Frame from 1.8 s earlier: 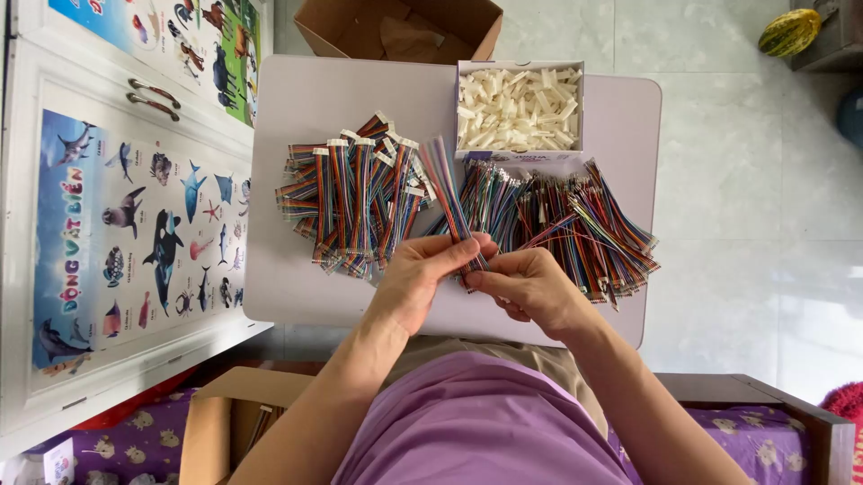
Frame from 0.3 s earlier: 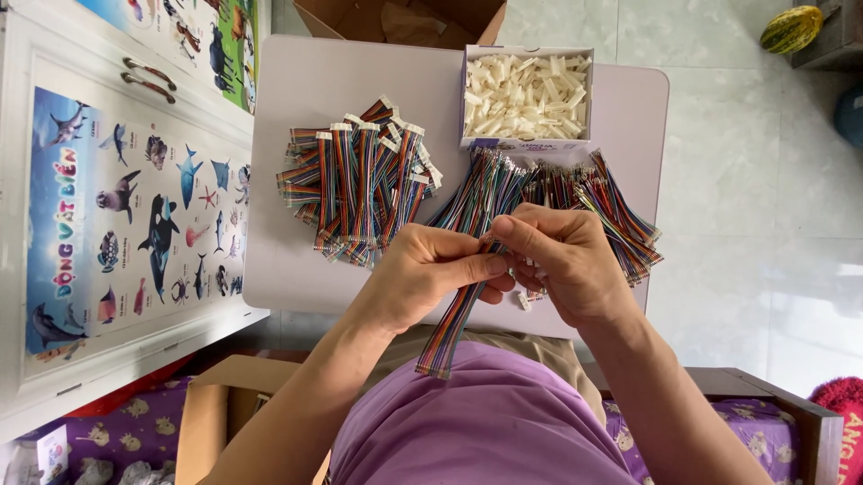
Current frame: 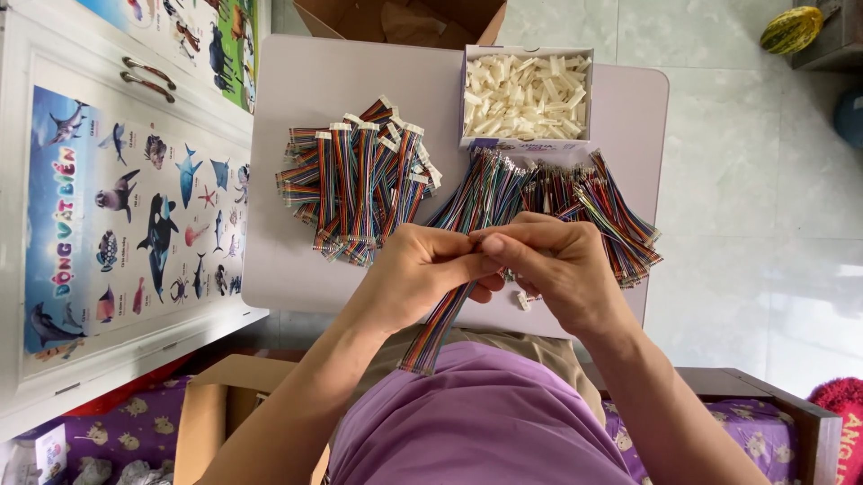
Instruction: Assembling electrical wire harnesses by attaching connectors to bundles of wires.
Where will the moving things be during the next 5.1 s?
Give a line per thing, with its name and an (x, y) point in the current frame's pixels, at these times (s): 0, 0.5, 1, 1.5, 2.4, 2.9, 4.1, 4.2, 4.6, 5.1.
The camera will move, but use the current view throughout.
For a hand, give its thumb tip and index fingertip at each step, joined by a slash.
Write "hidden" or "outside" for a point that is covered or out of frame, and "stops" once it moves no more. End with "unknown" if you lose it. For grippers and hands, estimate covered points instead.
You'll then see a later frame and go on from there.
multicolored ribbon cable: (446, 304) (444, 295) (432, 308) (415, 315) (409, 313) (410, 311) (412, 304) (417, 309) (412, 311) (394, 289)
small white plastic connector: hidden hidden (492, 265) (500, 282) (493, 283) (489, 280) (485, 272) (490, 269) (485, 284) (483, 276)
handful of white connectors: (531, 271) (529, 269) (536, 296) (550, 297) (546, 302) (538, 275) (531, 276) (539, 271) (535, 284) (528, 277)
left hand: (489, 256)/(501, 259) (479, 263)/(492, 263) (488, 282)/(494, 289) (479, 293)/(479, 306) (475, 291)/(472, 305) (475, 294)/(473, 303) (480, 284)/(481, 294) (481, 282)/(485, 295) (471, 285)/(469, 306) (471, 283)/(461, 296)
right hand: (498, 234)/(480, 239) (520, 236)/(477, 220) (509, 267)/(487, 257) (520, 275)/(500, 265) (509, 277)/(495, 272) (503, 281)/(490, 273) (490, 275)/(487, 271) (495, 277)/(491, 270) (491, 287)/(486, 279) (484, 278)/(482, 272)

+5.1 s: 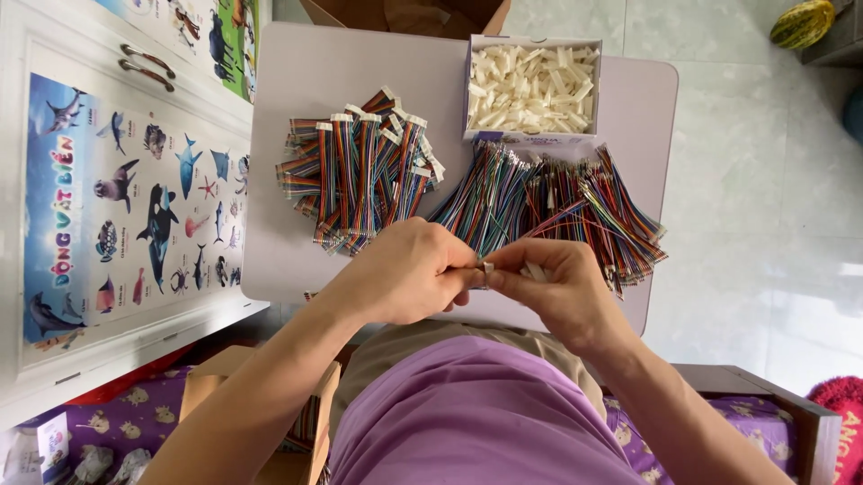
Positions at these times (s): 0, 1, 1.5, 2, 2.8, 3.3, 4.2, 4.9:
multicolored ribbon cable: (398, 283) (426, 266) (421, 270) (426, 276) (371, 162) stops
multicolored ribbon cable: (543, 225) (543, 225) (543, 225) (543, 225) (543, 225) (524, 235) (478, 212) (487, 310)
small white plastic connector: (488, 271) (507, 240) (502, 241) (503, 254) (420, 122) stops
handful of white connectors: (534, 272) (546, 282) (542, 284) (546, 279) (575, 236) (594, 275) hidden (556, 279)
left hand: (477, 277)/(466, 291) (488, 272)/(476, 251) (488, 264)/(486, 253) (479, 259)/(462, 260) (408, 136)/(399, 138) (490, 249)/(485, 249) (498, 266)/(510, 254) (525, 266)/(536, 269)
right hand: (489, 273)/(487, 267) (517, 236)/(508, 239) (515, 235)/(503, 237) (512, 253)/(501, 249) (571, 185)/(550, 199) (572, 228)/(549, 234) (493, 293)/(490, 298) (536, 230)/(510, 241)

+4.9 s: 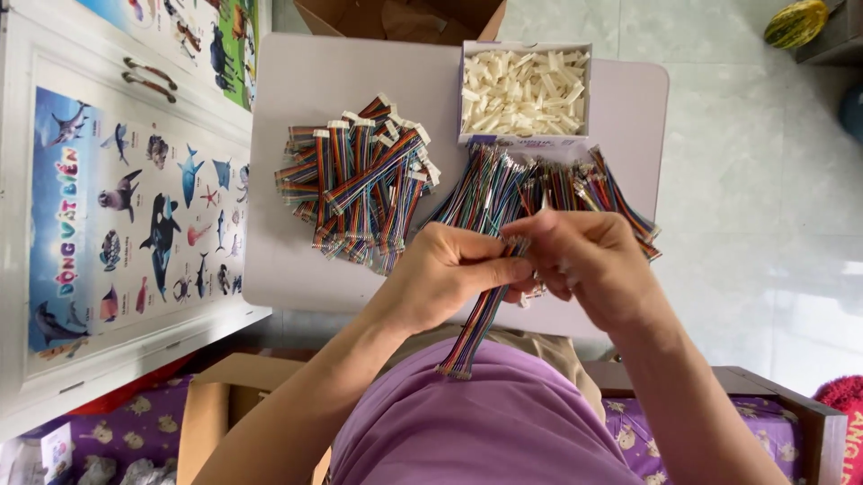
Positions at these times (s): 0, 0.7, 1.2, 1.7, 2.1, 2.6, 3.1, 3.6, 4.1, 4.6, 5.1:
multicolored ribbon cable: (483, 307) (480, 307) (479, 308) (485, 307) (476, 303) (476, 291) (476, 304) (470, 313) (477, 313) (452, 299) (439, 305)
left hand: (522, 268)/(533, 271) (512, 267)/(523, 267) (510, 269)/(520, 274) (507, 269)/(518, 269) (506, 269)/(517, 264) (506, 257)/(513, 252) (501, 261)/(512, 264) (506, 261)/(520, 259) (512, 267)/(523, 277) (488, 272)/(500, 279) (491, 270)/(497, 284)
right hand: (533, 232)/(508, 243) (527, 227)/(508, 252) (532, 231)/(523, 263) (545, 230)/(518, 258) (538, 234)/(516, 265) (533, 232)/(518, 257) (531, 230)/(504, 249) (513, 238)/(494, 238) (513, 232)/(499, 237) (533, 235)/(493, 212) (521, 266)/(498, 256)

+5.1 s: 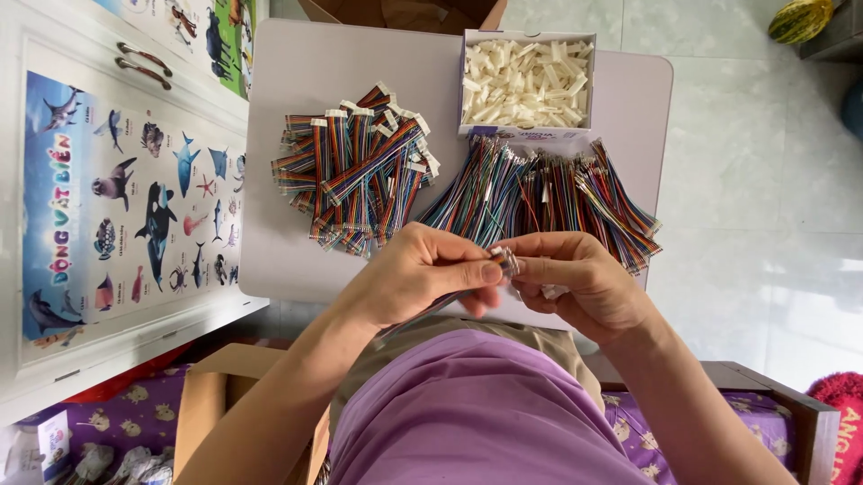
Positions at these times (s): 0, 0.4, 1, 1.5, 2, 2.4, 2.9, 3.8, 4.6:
multicolored ribbon cable: (440, 300) (430, 302) (427, 300) (426, 299) (419, 284) (411, 277) (429, 285) (415, 277) (416, 286)
handful of white connectors: (552, 288) (553, 286) (556, 288) (552, 260) (540, 262) (544, 260) (542, 256) (547, 272) (539, 275)
left hand: (492, 264)/(498, 279) (489, 272)/(490, 293) (488, 276)/(490, 285) (489, 269)/(489, 280) (487, 273)/(484, 285) (490, 265)/(481, 282) (476, 252)/(481, 268) (484, 259)/(476, 251) (484, 262)/(474, 256)
right hand: (521, 261)/(499, 251) (529, 262)/(511, 253) (527, 265)/(510, 255) (512, 261)/(507, 255) (497, 267)/(496, 261) (501, 265)/(498, 257) stops

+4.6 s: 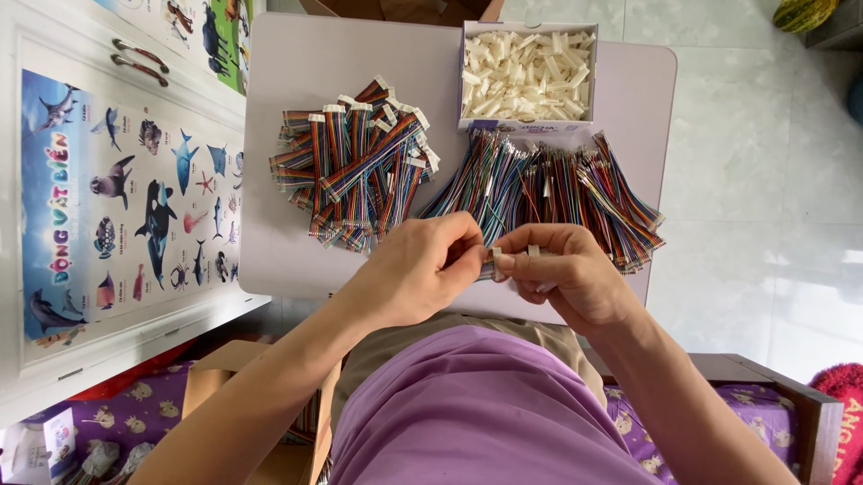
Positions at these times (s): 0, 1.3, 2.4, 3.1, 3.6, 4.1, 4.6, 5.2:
multicolored ribbon cable: (414, 283) (431, 273) (418, 269) (421, 268) (420, 257) (425, 256) stops
small white plastic connector: (496, 260) (505, 253) (496, 252) (492, 243) (500, 238) stops
left hand: (482, 257)/(472, 252) (483, 255)/(483, 240) (475, 261)/(467, 258) (476, 260)/(466, 261) (483, 265)/(483, 243) (488, 260)/(490, 245) (469, 253)/(463, 247) (477, 259)/(467, 257)
right hand: (505, 261)/(497, 254) (512, 252)/(501, 253) (500, 255)/(496, 251) (502, 241)/(496, 242) (514, 234)/(510, 235) (511, 231)/(502, 234) (509, 240)/(502, 238) (513, 240)/(500, 238)

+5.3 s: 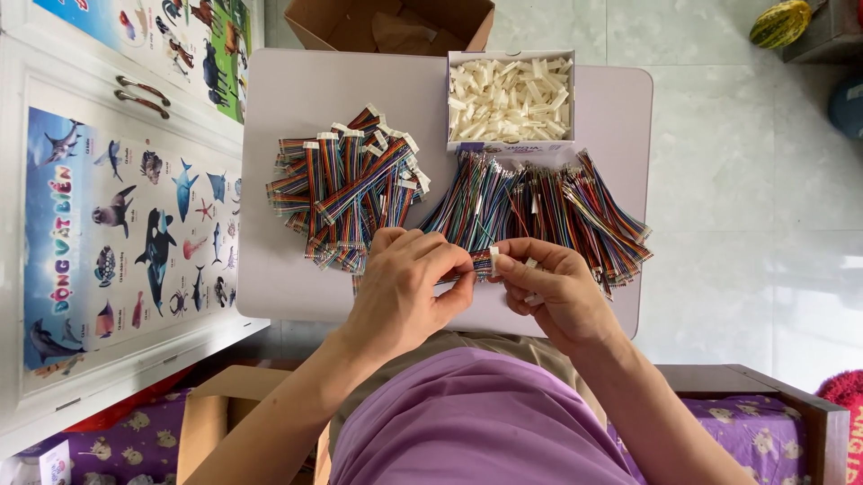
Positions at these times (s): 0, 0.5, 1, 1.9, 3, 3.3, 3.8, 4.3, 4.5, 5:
handful of white connectors: (531, 283) (532, 284) (528, 286) hidden (386, 290) (390, 257) (383, 254) (546, 198) (602, 206) hidden
bunch of wire harnesses with white connectors: (347, 191) (347, 191) (347, 191) (357, 199) (348, 226) (349, 192) (208, 255) (228, 362) (240, 364) (248, 383)
left hand: (471, 276)/(464, 275) (473, 278)/(467, 274) (481, 284)/(472, 277) (344, 177)/(283, 125) (379, 241)/(349, 205) (380, 207)/(350, 173) (232, 253)/(221, 220) (241, 375)/(209, 359) (259, 376)/(216, 356) (248, 298)/(223, 284)
right hand: (506, 257)/(495, 255) (507, 258)/(496, 254) (500, 263)/(490, 259) (474, 253)/(449, 247) (358, 268)/(364, 258) (360, 235)/(361, 218) (332, 230)/(315, 200) (516, 158)/(493, 147) (578, 164)/(551, 150) (692, 178)/(684, 175)

